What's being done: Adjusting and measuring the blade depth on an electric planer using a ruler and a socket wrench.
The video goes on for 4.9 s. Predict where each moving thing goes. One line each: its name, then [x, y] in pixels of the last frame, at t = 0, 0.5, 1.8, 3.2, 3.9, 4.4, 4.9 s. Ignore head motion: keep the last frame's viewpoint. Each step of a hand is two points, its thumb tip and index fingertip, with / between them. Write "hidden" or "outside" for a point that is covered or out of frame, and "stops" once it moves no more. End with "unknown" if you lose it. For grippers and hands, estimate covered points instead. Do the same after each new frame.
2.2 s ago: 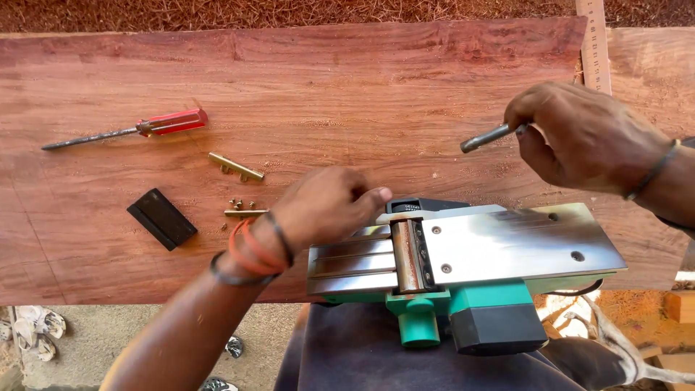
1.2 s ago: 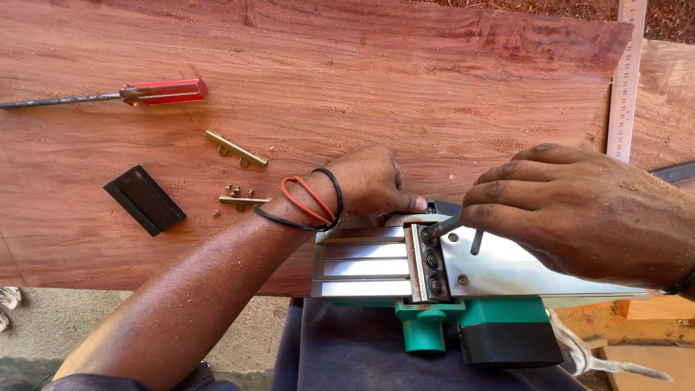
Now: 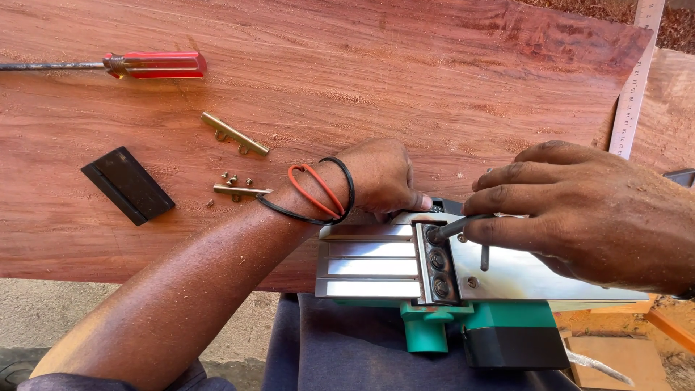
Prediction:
T-handle socket wrench: [460, 226] [457, 227] [463, 224] [475, 272] [478, 266] [483, 261] [476, 257]
right hand: [513, 234]/[461, 226] [507, 232]/[463, 219] [495, 236]/[467, 211] [519, 288]/[483, 267] [516, 286]/[490, 248] [506, 280]/[477, 231] [502, 274]/[485, 225]

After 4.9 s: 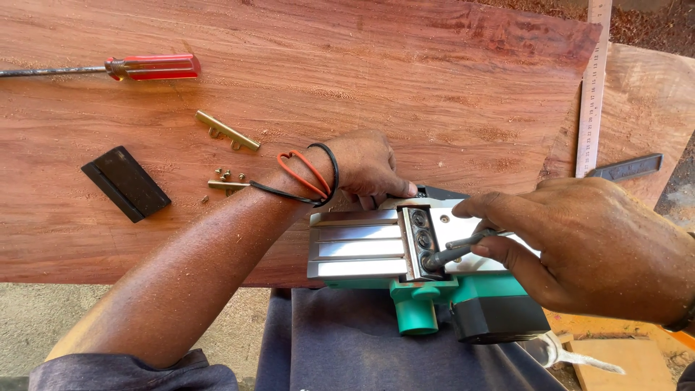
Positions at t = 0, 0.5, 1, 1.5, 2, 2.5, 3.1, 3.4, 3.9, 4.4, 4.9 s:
T-handle socket wrench: [460, 249] [448, 235] [495, 93] [477, 78] stops
green electric planer: [456, 266] [454, 260] [457, 246] [444, 227] [451, 214] [449, 227] stops
steel ruler square with black handle: [592, 93] [592, 93] [592, 93] [617, 57] [523, 187] [468, 190] [463, 190] [468, 188] [469, 181] stops
left hand: [415, 192]/[382, 199] [418, 189]/[385, 194] [429, 189]/[389, 182] [416, 174]/[386, 176] [393, 157]/[379, 162] [391, 160]/[370, 153] [398, 167]/[365, 152] [403, 166]/[362, 150] [400, 158]/[369, 144] [401, 162]/[372, 147] [401, 166]/[370, 148]
right hand: [481, 254]/[462, 212] [483, 237]/[472, 221] [543, 93]/[556, 75] [594, 109]/[619, 97] [571, 190]/[573, 165] [517, 197]/[513, 177] [515, 195]/[514, 174] [517, 193]/[514, 171] [517, 184]/[510, 168] stops

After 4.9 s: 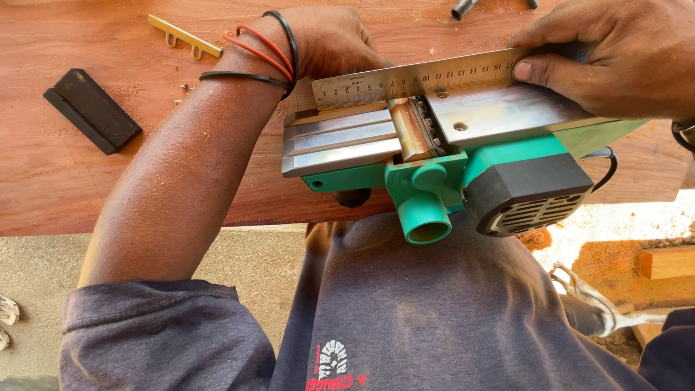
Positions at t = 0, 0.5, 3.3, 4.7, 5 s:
steel ruler square with black handle: [465, 72] [463, 74] [460, 62] [454, 60] [459, 68]

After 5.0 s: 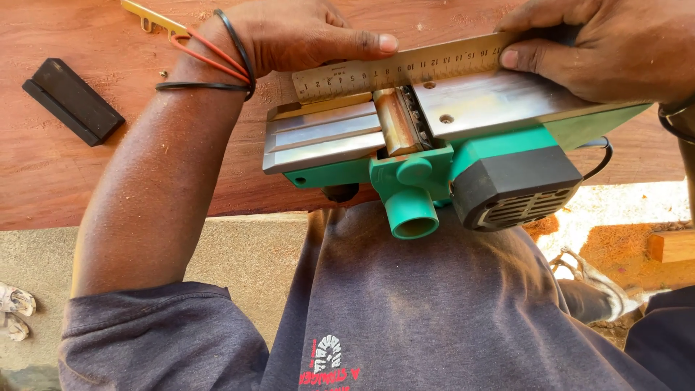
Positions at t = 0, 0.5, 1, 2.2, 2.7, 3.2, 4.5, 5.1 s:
green electric planer: [450, 139] [447, 148] [445, 155] [441, 154] stops
steel ruler square with black handle: [450, 59] [448, 69] [448, 76] [447, 71] stops
left hand: [388, 52]/[344, 76] [384, 56]/[357, 68] [357, 194]/[371, 65] [356, 148]/[362, 69] [354, 148]/[362, 71] [354, 147]/[362, 70] [362, 146]/[368, 80] [360, 147]/[365, 82]
right hand: [505, 55]/[503, 40] [504, 65]/[497, 53] [504, 75]/[498, 60] [501, 66]/[500, 48] stops

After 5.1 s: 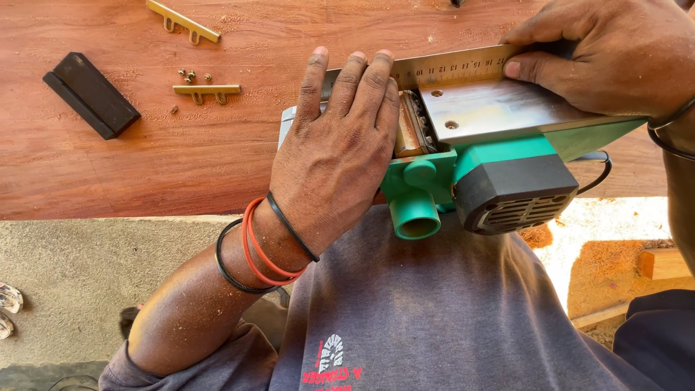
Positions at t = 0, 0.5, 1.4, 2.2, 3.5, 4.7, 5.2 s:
steel ruler square with black handle: [458, 66] [460, 63] [458, 65] [463, 61] [464, 75] [465, 71] [475, 88]
left hand: [377, 137]/[385, 75] [378, 132]/[387, 79] [376, 128]/[378, 51] [377, 125]/[380, 60] [373, 180]/[412, 134] stops
right hand: [512, 66]/[512, 46] [513, 62]/[509, 47] [513, 66]/[512, 47] [518, 61]/[516, 42] [516, 77]/[513, 54] [515, 74]/[516, 49] [543, 85]/[541, 66]

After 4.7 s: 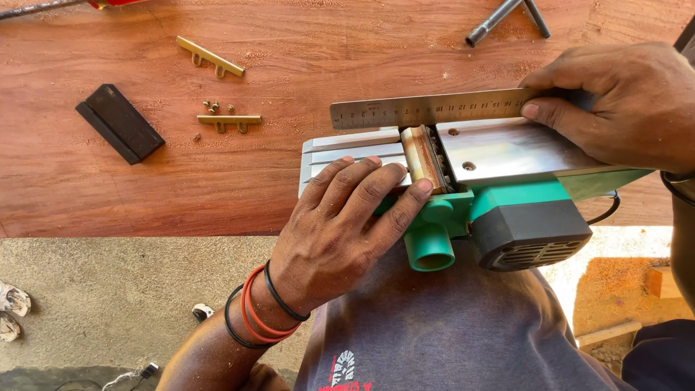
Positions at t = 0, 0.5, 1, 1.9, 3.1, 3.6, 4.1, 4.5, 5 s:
steel ruler square with black handle: [478, 105] [488, 122] [486, 105] [482, 105] [475, 100] stops
right hand: [529, 112]/[530, 87] [557, 124]/[555, 105] [538, 107]/[536, 87] [533, 106]/[530, 87] [529, 100]/[525, 84] stops

